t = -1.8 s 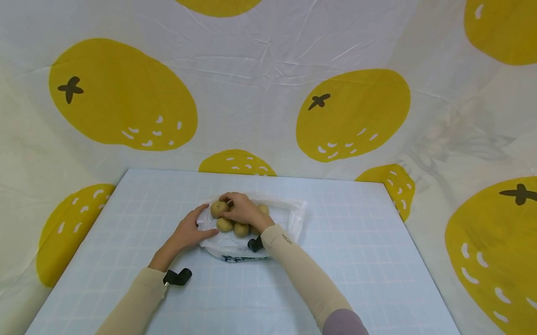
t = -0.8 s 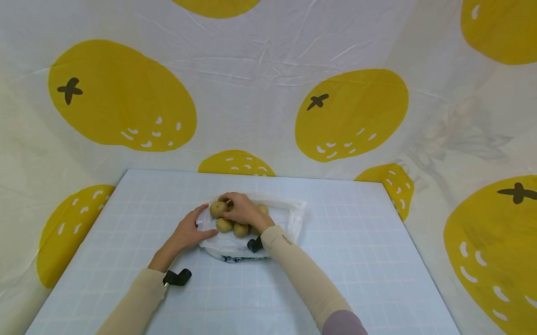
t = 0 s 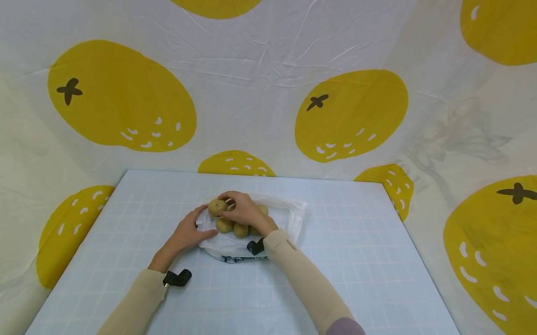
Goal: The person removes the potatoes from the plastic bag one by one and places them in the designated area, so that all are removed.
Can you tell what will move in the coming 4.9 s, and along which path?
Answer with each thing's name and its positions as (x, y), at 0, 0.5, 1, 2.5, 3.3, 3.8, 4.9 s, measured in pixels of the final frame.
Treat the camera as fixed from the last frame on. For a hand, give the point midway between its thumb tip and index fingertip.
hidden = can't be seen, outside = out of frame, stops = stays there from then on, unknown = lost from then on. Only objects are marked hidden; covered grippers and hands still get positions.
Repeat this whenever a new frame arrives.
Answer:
large round potato: (217, 207) (222, 208) (226, 211) (256, 210) (279, 206) (293, 205) (317, 204)
right hand: (216, 208) (221, 209) (226, 211) (258, 211) (282, 209) (296, 207) (321, 206)

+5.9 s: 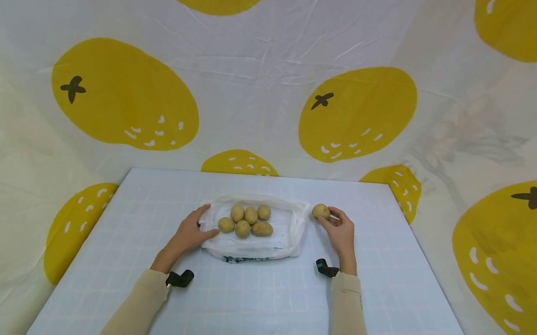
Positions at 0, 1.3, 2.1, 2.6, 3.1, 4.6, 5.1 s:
right hand: (324, 214) (321, 215) (322, 216) (323, 215) (324, 215) (311, 200) (279, 196)

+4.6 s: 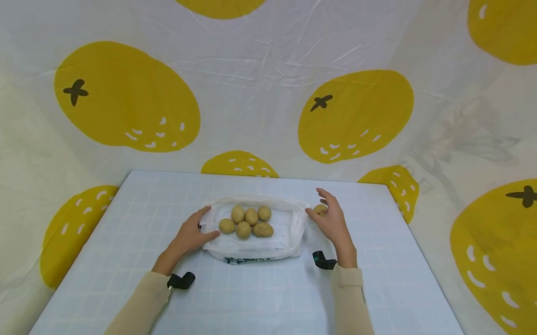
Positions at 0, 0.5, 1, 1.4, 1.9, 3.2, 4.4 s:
small round potato: (264, 214) (264, 214) (264, 214) (264, 214) (264, 214) (266, 208) (286, 201)
right hand: (312, 200) (279, 197) (260, 207) (259, 209) (260, 213) (263, 208) (285, 201)

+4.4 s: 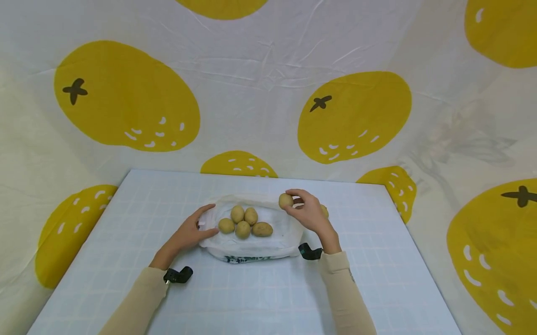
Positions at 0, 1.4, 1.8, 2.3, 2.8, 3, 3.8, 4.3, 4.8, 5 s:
small round potato: (285, 201) (324, 205) (330, 209) (338, 212) (341, 215) (341, 215) (335, 216) stops
right hand: (284, 201) (324, 204) (332, 208) (340, 211) (343, 214) (343, 215) (338, 216) stops

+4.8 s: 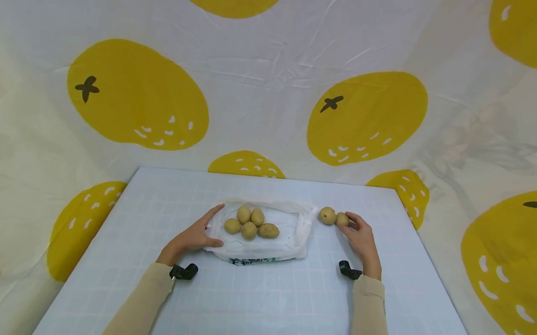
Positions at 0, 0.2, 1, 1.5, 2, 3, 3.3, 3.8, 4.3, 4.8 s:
right hand: (342, 220) (344, 219) (343, 209) (321, 205) (293, 208) (267, 213) (265, 217) (264, 225) (262, 231) (263, 232)

